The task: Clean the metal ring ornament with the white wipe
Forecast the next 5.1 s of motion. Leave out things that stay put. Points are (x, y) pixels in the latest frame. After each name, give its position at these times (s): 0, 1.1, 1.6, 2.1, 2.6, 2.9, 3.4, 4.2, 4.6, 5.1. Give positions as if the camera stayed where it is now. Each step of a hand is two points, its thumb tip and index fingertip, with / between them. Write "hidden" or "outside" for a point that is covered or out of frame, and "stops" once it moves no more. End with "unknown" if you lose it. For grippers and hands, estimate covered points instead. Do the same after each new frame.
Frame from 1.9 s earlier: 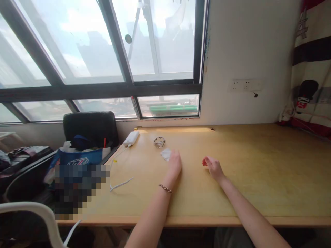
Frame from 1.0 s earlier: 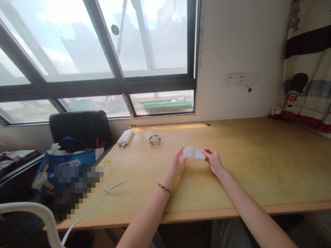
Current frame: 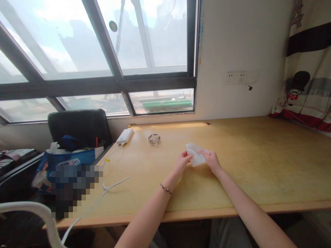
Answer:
metal ring ornament: (154, 139) (154, 139) (154, 139) (154, 139) (154, 139) (154, 139) (157, 140) (191, 147) (195, 150) (197, 153)
left hand: (195, 157)/(195, 152) (194, 157)/(194, 154) (191, 153)/(191, 151) (189, 157)/(189, 152) (170, 146)/(170, 148) (153, 138)/(155, 143) (155, 141)/(155, 143) (195, 150)/(191, 150) (200, 155)/(194, 151) (199, 158)/(198, 159)
right hand: (201, 151)/(198, 153) (201, 153)/(198, 149) (199, 156)/(198, 151) (207, 147)/(203, 149) (207, 152)/(208, 152) (207, 154)/(207, 150) (206, 153)/(204, 150) (203, 149)/(201, 146) (200, 153)/(197, 154) (203, 152)/(204, 157)

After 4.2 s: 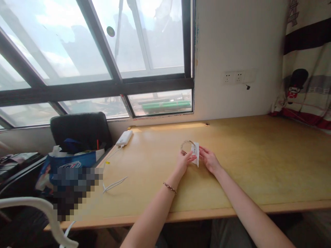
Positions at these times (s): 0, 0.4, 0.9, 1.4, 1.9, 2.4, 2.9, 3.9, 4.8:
white wipe: (197, 154) (196, 157) (199, 155) (198, 158) (197, 160) (193, 164) (201, 158) (199, 159) (200, 161)
metal ring ornament: (188, 148) (192, 151) (193, 154) (196, 154) (194, 154) (193, 156) (197, 151) (195, 157) (196, 156)
left hand: (193, 151)/(189, 151) (197, 156)/(193, 152) (197, 159)/(196, 160) (196, 160)/(196, 158) (197, 158)/(195, 153) (192, 152)/(194, 154) (199, 157)/(198, 151) (194, 157)/(194, 158) (195, 155)/(198, 157)
right hand: (201, 150)/(198, 147) (197, 154)/(195, 155) (201, 153)/(202, 158) (202, 154)/(201, 159) (201, 153)/(202, 160) (196, 158)/(195, 160) (203, 152)/(203, 159) (200, 154)/(201, 157) (201, 154)/(200, 159)

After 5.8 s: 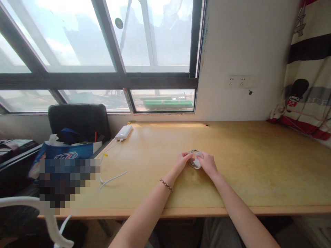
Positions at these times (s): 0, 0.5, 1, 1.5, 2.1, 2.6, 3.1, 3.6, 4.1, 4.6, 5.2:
left hand: (193, 154)/(195, 158) (198, 159)/(199, 151) (192, 153)/(195, 155) (191, 151)/(196, 158) (199, 161)/(197, 155) (194, 156)/(193, 160) (193, 153)/(197, 153) (195, 157)/(196, 154) (194, 156)/(195, 157) (197, 158)/(198, 152) (194, 159)/(194, 162)

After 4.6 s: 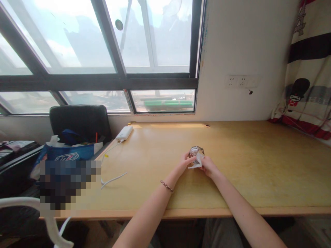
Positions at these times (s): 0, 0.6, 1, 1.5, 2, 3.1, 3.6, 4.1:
white wipe: (197, 160) (198, 163) (200, 162) (202, 157) (202, 154) (202, 155) stops
left hand: (198, 158)/(199, 153) (195, 159)/(195, 162) (199, 163)/(195, 164) (204, 166)/(199, 149) (201, 161)/(199, 153) (201, 161)/(198, 158) (199, 159)/(198, 154) (199, 159)/(198, 154)
right hand: (195, 158)/(194, 160) (198, 156)/(198, 156) (201, 156)/(196, 154) (204, 152)/(202, 154) (206, 152)/(203, 146) (204, 151)/(202, 154) (203, 155)/(202, 152) (203, 151)/(200, 155)

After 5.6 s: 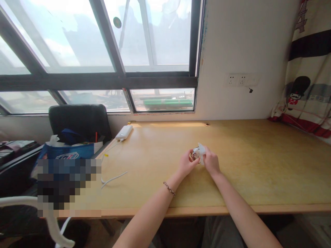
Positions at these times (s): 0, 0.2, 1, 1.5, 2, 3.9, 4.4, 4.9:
white wipe: (201, 153) (200, 153) (203, 151) (197, 153) (190, 150) (195, 151) (185, 148) (193, 147)
metal ring ornament: (196, 155) (195, 155) (198, 154) (190, 154) (187, 151) (192, 158) (192, 154) (199, 148)
left hand: (199, 159)/(196, 153) (199, 159)/(197, 156) (199, 162)/(201, 159) (185, 147)/(189, 152) (180, 146)/(184, 146) (190, 150)/(192, 151) (186, 150)/(187, 148) (193, 152)/(193, 145)
right hand: (205, 153)/(202, 148) (203, 153)/(200, 148) (206, 155)/(203, 145) (202, 156)/(196, 147) (193, 158)/(191, 147) (195, 152)/(194, 146) (200, 148)/(193, 150) (208, 145)/(203, 147)

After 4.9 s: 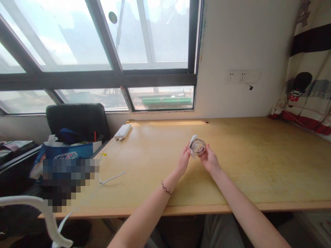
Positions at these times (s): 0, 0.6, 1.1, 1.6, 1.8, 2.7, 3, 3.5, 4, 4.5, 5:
white wipe: (192, 145) (191, 147) (194, 158) (191, 149) (191, 146) (192, 155) (189, 151) (193, 146) (194, 162) (193, 157) (193, 156)
metal ring ornament: (198, 147) (194, 155) (201, 156) (197, 148) (199, 149) (197, 152) (194, 146) (200, 153) (200, 159) (195, 150) (198, 153)
left hand: (192, 151)/(193, 143) (189, 147)/(195, 149) (196, 152)/(200, 155) (191, 149)/(192, 148) (191, 149)/(194, 145) (192, 149)/(198, 149) (189, 148)/(190, 146) (193, 149)/(197, 146) (196, 153)/(201, 158) (194, 150)/(198, 151) (190, 149)/(196, 148)
right hand: (207, 143)/(203, 146) (200, 147)/(197, 151) (207, 144)/(205, 150) (202, 147)/(199, 146) (204, 147)/(200, 146) (203, 146)/(203, 144) (198, 148)/(198, 145) (203, 148)/(201, 149) (207, 144)/(204, 149) (202, 145)/(199, 145) (205, 146)/(202, 148)

